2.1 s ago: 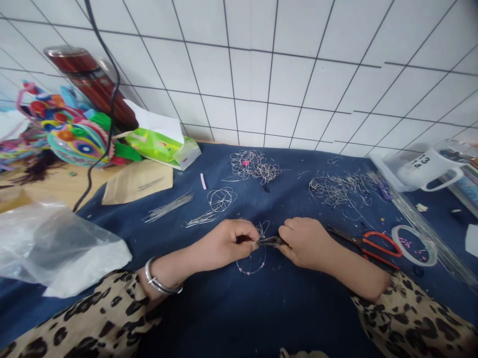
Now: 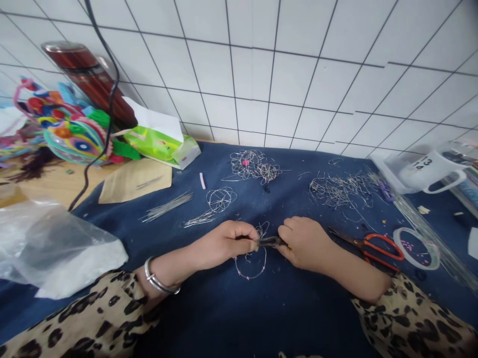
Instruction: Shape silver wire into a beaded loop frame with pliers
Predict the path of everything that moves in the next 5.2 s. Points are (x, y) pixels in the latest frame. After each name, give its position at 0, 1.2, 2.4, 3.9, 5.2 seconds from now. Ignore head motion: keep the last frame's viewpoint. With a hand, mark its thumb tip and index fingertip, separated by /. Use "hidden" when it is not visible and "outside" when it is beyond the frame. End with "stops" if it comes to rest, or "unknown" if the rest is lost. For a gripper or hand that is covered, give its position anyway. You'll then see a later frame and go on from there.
left hand: (257, 245)/(257, 252) (253, 244)/(257, 252) (253, 241)/(257, 247) (255, 238)/(258, 245) (253, 237)/(257, 242)

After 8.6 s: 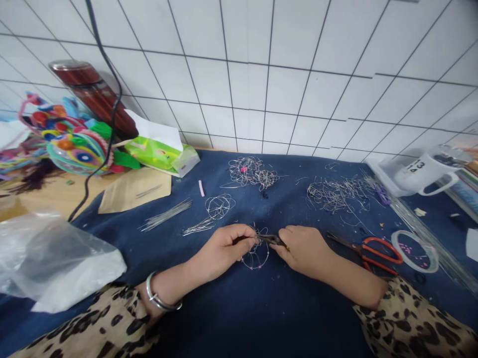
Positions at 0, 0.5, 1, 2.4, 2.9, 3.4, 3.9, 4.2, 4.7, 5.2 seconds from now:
dark pliers with yellow grips: (274, 240) (275, 239) (274, 240) (275, 240) (275, 240) (274, 242) (274, 243) (274, 243) (284, 233) (277, 238)
left hand: (256, 239)/(256, 248) (255, 238)/(256, 246) (255, 238)/(256, 247) (251, 240)/(258, 244) (254, 243)/(258, 249) (254, 243)/(258, 248) (254, 245)/(258, 250) (256, 244)/(259, 250) (253, 230)/(251, 239) (258, 239)/(256, 248)

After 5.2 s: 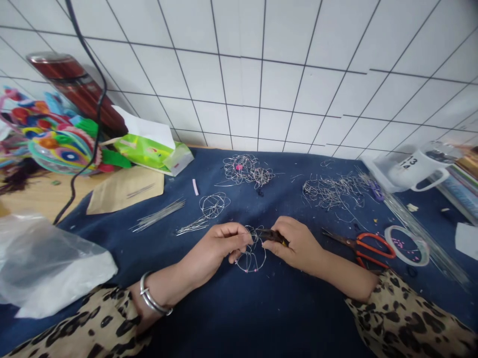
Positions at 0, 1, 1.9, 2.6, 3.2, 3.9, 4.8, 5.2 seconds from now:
beaded silver wire loop frame: (251, 250) (248, 250) (248, 244) (246, 249) (249, 242) (250, 240) (249, 242) (245, 250)
dark pliers with yellow grips: (272, 236) (273, 235) (275, 231) (274, 234) (275, 231) (278, 229) (275, 226) (274, 232)
left hand: (252, 237)/(250, 246) (251, 236)/(248, 246) (246, 228)/(243, 239) (243, 236)/(239, 243) (244, 229)/(242, 236) (245, 229)/(244, 235) (245, 233)/(253, 226) (239, 238)/(256, 235)
right hand: (264, 245)/(275, 241) (272, 241)/(285, 241) (274, 237)/(286, 238) (274, 240)/(286, 241) (277, 237)/(288, 238) (280, 236)/(293, 238) (276, 235)/(297, 239) (277, 241)/(295, 245)

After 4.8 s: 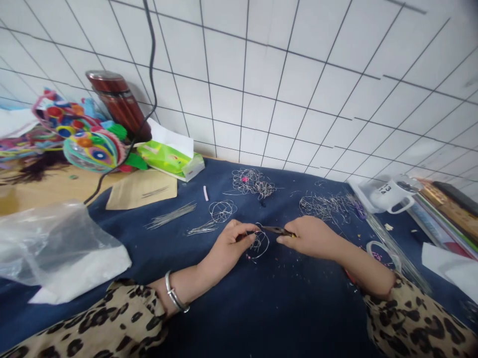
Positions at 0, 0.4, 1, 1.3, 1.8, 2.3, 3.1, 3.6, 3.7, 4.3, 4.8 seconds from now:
beaded silver wire loop frame: (257, 243) (255, 248) (254, 252) (256, 249) (256, 251) (256, 254) (257, 252) (257, 251) (255, 252) (259, 255) (260, 255)
dark pliers with yellow grips: (279, 231) (277, 236) (278, 243) (277, 244) (276, 244) (275, 247) (273, 247) (273, 246) (273, 246) (275, 241) (276, 241)
left hand: (255, 234)/(260, 230) (251, 238)/(265, 237) (262, 238)/(262, 245) (259, 241)/(260, 248) (259, 240)/(264, 248) (261, 243)/(261, 250) (261, 243)/(261, 249) (260, 238)/(264, 245) (259, 236)/(261, 246) (263, 241)/(267, 242) (261, 242)/(262, 245)
right hand: (280, 238)/(296, 243) (280, 243)/(293, 248) (279, 249)/(291, 254) (279, 250)/(289, 253) (276, 249)/(286, 253) (272, 253)/(289, 261) (274, 253)/(284, 258) (275, 251)/(285, 256) (274, 252)/(284, 257) (268, 248)/(269, 252) (270, 248)/(269, 248)

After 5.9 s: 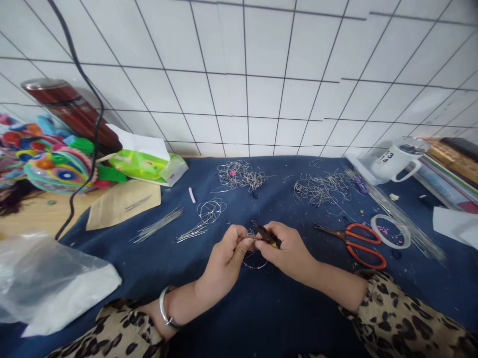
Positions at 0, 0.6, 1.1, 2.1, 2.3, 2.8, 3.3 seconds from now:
beaded silver wire loop frame: (255, 250) (257, 257) (253, 265) (254, 252) stops
dark pliers with yellow grips: (267, 236) (269, 243) (268, 256) (271, 243) (271, 244) (273, 237) (269, 249)
left hand: (250, 238)/(250, 242) (249, 243)/(251, 250) (247, 242)/(249, 254) (248, 243)/(252, 246) (249, 243)/(252, 246) (249, 243)/(253, 243) (249, 240)/(252, 249)
right hand: (261, 243)/(260, 242) (262, 248)/(267, 252) (264, 258)/(260, 260) (276, 250)/(282, 250) (276, 249)/(282, 250) (266, 249)/(270, 254) (269, 256)/(273, 260)

